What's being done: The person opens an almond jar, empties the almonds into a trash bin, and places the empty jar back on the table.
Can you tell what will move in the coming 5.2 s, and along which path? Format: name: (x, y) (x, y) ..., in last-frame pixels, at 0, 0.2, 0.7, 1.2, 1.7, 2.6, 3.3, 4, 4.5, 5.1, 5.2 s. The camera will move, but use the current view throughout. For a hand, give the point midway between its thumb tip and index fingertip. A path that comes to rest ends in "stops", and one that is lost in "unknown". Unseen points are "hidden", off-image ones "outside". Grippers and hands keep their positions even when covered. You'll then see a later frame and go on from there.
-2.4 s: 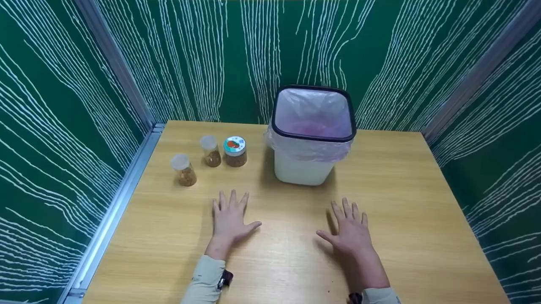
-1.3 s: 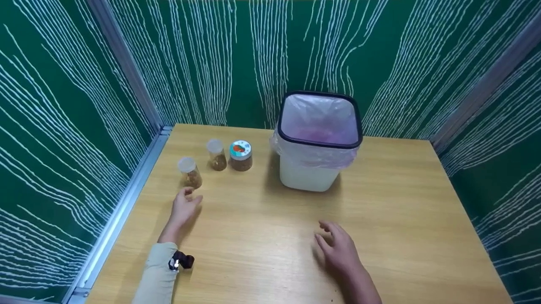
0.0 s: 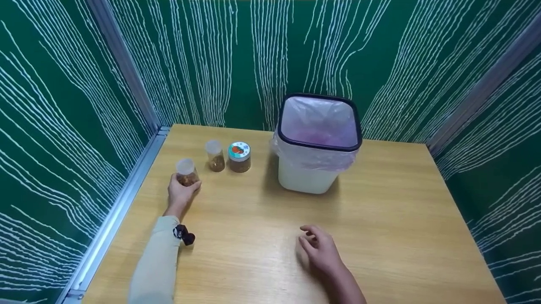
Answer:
clear plastic almond jar: (188, 175) (191, 176) (215, 192) (239, 202) (269, 207) (297, 218) stops
translucent white jar lid: (185, 166) (189, 169) (216, 183) (244, 194) (283, 202) (316, 216) stops
left hand: (203, 176) (206, 178) (230, 192) (253, 202) (281, 206) (306, 217) stops
right hand: (311, 232) (308, 231) (309, 226) (312, 213) (322, 203) (322, 214) (324, 219) (331, 208) (326, 214) (331, 205) (331, 209)

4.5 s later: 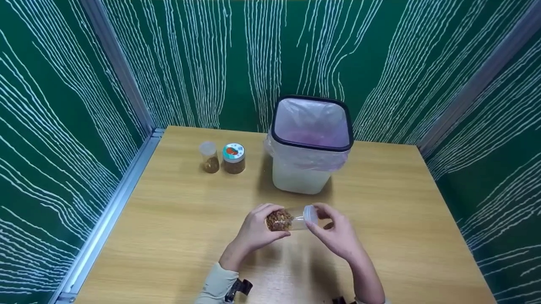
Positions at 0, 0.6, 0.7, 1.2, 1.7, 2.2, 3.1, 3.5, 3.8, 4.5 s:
clear plastic almond jar: (290, 219) (290, 219) (290, 219) (289, 220) (291, 221) (290, 222) (291, 228) (292, 231) (294, 233) (292, 238)
translucent white jar lid: (311, 216) (310, 216) (310, 216) (310, 217) (312, 219) (310, 219) (312, 226) (315, 230) (321, 231) (339, 242)
left hand: (299, 220) (299, 221) (299, 220) (298, 221) (299, 223) (298, 224) (299, 229) (300, 232) (299, 234) (298, 238)
right hand: (319, 213) (324, 204) (324, 207) (318, 213) (328, 204) (318, 217) (318, 220) (320, 227) (327, 229) (347, 237)

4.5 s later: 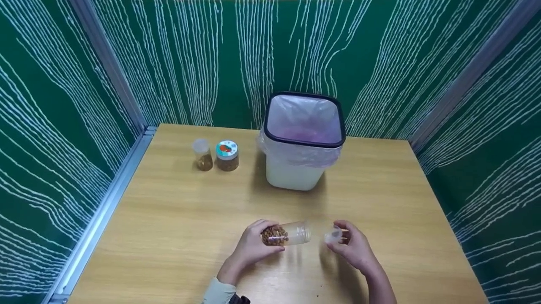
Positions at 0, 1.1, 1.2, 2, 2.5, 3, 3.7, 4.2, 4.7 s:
translucent white jar lid: (333, 236) (354, 208) (355, 204) (353, 178) (344, 176) (342, 177) (344, 182) stops
right hand: (341, 231) (365, 204) (366, 200) (365, 175) (358, 170) (355, 173) (364, 159) (368, 121) (355, 113)

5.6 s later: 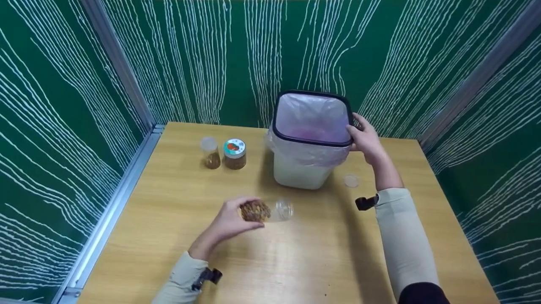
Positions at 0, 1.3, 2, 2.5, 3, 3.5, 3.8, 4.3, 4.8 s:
clear plastic almond jar: (267, 211) (265, 113) (267, 104) (276, 104) (281, 103) (288, 106) (288, 108) (285, 107) (285, 111)
left hand: (274, 212) (271, 118) (273, 104) (279, 104) (286, 102) (291, 104) stops

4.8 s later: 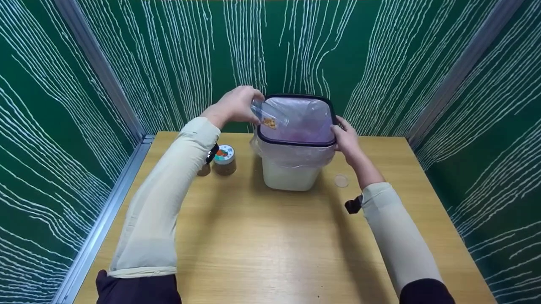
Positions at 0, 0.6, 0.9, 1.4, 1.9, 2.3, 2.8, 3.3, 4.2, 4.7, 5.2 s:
clear plastic almond jar: (269, 115) (269, 118) (270, 118) (274, 108) (274, 109) (269, 105) (252, 94) (236, 87) (183, 85) (166, 98) (162, 118)
left hand: (273, 110) (274, 113) (274, 113) (283, 102) (279, 96) (272, 90) (253, 85) (235, 85) (196, 90) (182, 104) (176, 124)
right hand: (345, 119) (344, 120) (344, 120) (343, 121) (343, 122) (349, 123) (359, 135) (364, 159) (366, 180) (364, 186) (366, 193)

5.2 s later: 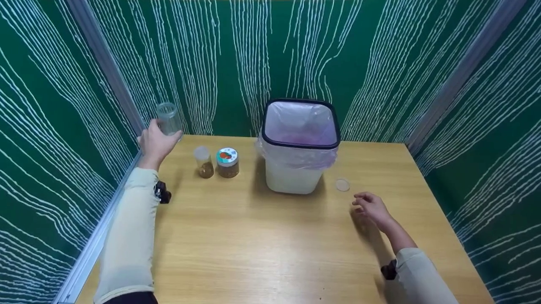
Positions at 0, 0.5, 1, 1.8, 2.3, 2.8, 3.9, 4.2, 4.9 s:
clear plastic almond jar: (169, 119) (169, 140) (171, 157) (181, 170) stops
left hand: (183, 125) (182, 144) (185, 161) (192, 173) (191, 177) (208, 190) (213, 167) (217, 168) (223, 171)
right hand: (367, 196) (365, 197) (355, 198) (334, 204) (343, 213) (342, 216) (339, 229) stops

